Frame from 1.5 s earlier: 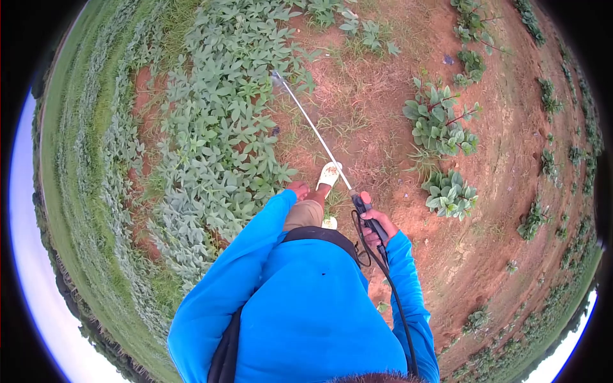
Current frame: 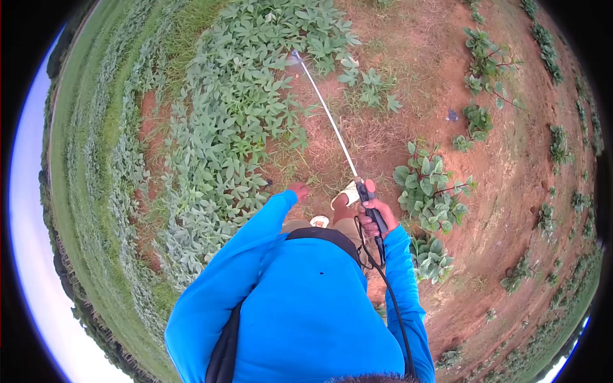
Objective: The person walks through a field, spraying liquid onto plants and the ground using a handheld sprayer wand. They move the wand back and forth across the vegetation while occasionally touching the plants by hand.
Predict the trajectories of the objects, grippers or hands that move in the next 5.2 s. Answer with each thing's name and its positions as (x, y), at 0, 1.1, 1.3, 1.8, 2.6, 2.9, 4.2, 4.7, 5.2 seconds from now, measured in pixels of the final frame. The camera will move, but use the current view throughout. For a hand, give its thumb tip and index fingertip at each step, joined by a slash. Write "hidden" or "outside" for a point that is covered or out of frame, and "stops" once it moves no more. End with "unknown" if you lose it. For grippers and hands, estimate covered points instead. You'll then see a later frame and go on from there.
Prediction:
metal sprayer wand with black and red handle: (343, 145) (410, 56) (355, 9) outside (451, 11) outside outside outside outside
left hand: (309, 191)/(308, 193) (337, 112)/(338, 117) (342, 83)/(342, 88) (327, 64)/(328, 69) (344, 48)/(343, 51) (357, 25)/(356, 29) outside outside outside
right hand: (368, 204)/(367, 212) (431, 99)/(432, 108) (388, 37)/(393, 45) outside/(377, 3) (460, 29)/(457, 33) outside outside outside outside

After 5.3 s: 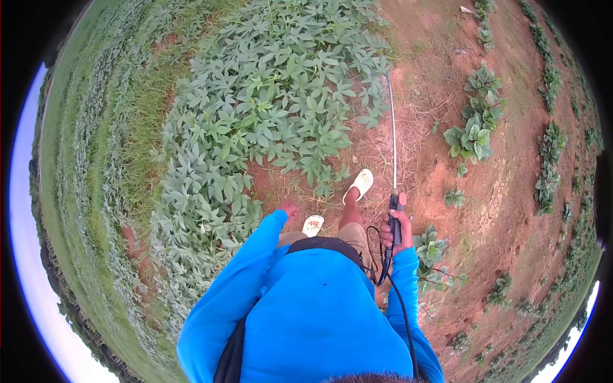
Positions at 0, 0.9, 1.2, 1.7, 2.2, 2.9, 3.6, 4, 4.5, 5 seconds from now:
metal sprayer wand with black and red handle: (395, 159) (382, 35) (351, 2) (431, 17) (475, 29) outside outside outside outside outside
left hand: (296, 208)/(297, 210) (331, 137)/(330, 143) (336, 114)/(336, 121) (364, 56)/(365, 60) (371, 57)/(369, 60) (385, 12)/(385, 15) (388, 5)/(388, 6) outside outside outside
right hand: (394, 211)/(389, 220) (407, 78)/(408, 87) (390, 37)/(391, 45) (458, 47)/(460, 53) (482, 48)/(480, 53) outside (469, 2)/(469, 5) outside outside outside

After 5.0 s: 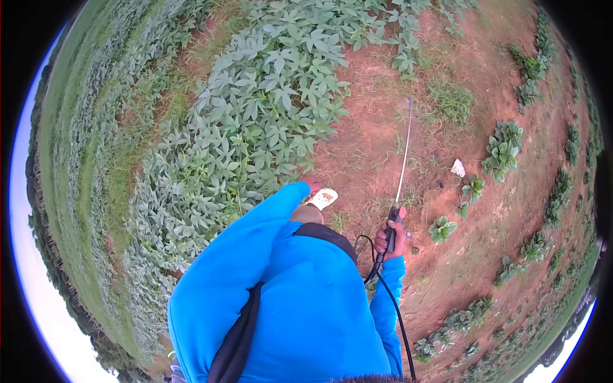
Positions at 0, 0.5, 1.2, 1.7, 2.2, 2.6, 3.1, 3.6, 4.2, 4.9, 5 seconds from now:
metal sprayer wand with black and red handle: (402, 173) (403, 135) (491, 151) (473, 72) (501, 92) (516, 83) (492, 25) (522, 60) (511, 23) (535, 47) (533, 40)
left hand: (321, 186)/(317, 191) (330, 171)/(327, 174) (379, 119)/(375, 123) (394, 100)/(389, 103) (403, 93)/(399, 96) (430, 67)/(427, 69) (418, 49)/(416, 51) (435, 50)/(432, 53) (468, 28)/(466, 30) (462, 25)/(459, 28) (468, 23)/(465, 25)
right hand: (393, 222)/(387, 228) (400, 200)/(395, 207) (475, 175)/(468, 180) (479, 116)/(474, 122) (498, 119)/(495, 125) (514, 100)/(510, 103) (506, 51)/(502, 52) (518, 69)/(516, 74) (522, 45)/(520, 46) (536, 56)/(534, 58) (537, 51)/(536, 53)

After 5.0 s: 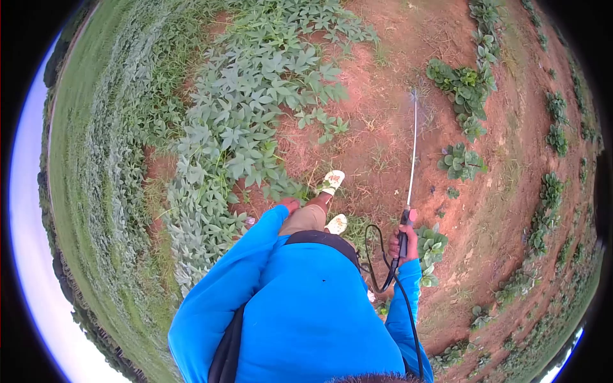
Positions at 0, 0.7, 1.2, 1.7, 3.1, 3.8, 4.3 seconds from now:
metal sprayer wand with black and red handle: (413, 173) (345, 82) (420, 99) (408, 42) outside outside outside
left hand: (297, 204)/(297, 206) (308, 145)/(308, 152) (314, 145)/(314, 148) (357, 86)/(356, 92) (370, 41)/(369, 44) (369, 8)/(369, 10) (380, 4)/(380, 7)
right hand: (404, 226)/(399, 234) (371, 140)/(372, 150) (418, 146)/(415, 156) (431, 83)/(431, 91) (445, 14)/(445, 19) outside outside

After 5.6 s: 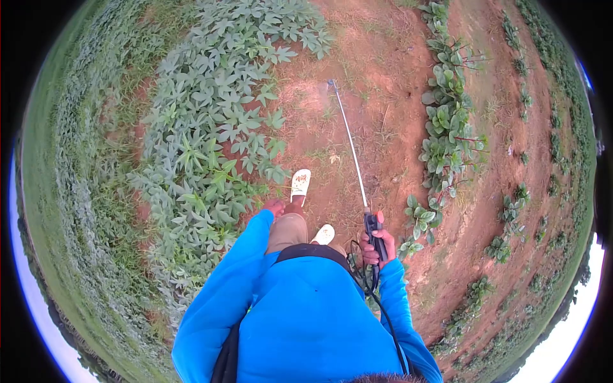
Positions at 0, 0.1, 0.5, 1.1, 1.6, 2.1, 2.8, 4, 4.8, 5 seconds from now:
metal sprayer wand with black and red handle: (357, 169) (341, 143) (333, 104) (402, 85) (386, 20) (424, 36) outside outside outside outside
left hand: (283, 204)/(283, 207) (280, 187)/(280, 190) (269, 150)/(269, 154) (290, 136)/(289, 140) (332, 56)/(331, 61) (323, 56)/(321, 61) (338, 14)/(339, 19) outside outside outside
right hand: (377, 232)/(370, 239) (373, 212)/(365, 220) (371, 177)/(367, 187) (404, 128)/(402, 137) (424, 63)/(420, 69) (438, 69)/(435, 77) outside outside outside outside

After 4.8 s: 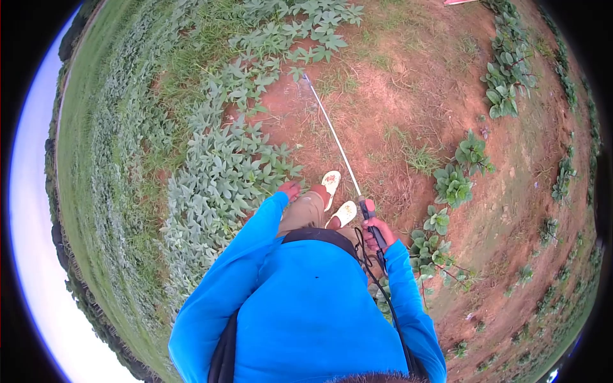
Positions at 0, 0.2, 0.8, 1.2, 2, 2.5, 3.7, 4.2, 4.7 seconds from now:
metal sprayer wand with black and red handle: (346, 161) (379, 153) (421, 96) (375, 38) (452, 54) (357, 5) outside (462, 26) (467, 9)
left hand: (300, 188)/(300, 190) (304, 181)/(304, 184) (326, 117)/(326, 122) (312, 104)/(311, 109) (352, 61)/(350, 67) (345, 59)/(341, 66) (342, 48)/(340, 54) (366, 45)/(364, 50) (377, 28)/(376, 32)
right hand: (368, 222)/(369, 229) (379, 210)/(380, 219) (421, 139)/(417, 148) (406, 86)/(399, 95) (451, 74)/(451, 84) (411, 24)/(415, 31) (407, 1)/(407, 7) (467, 50)/(466, 56) (471, 24)/(470, 29)

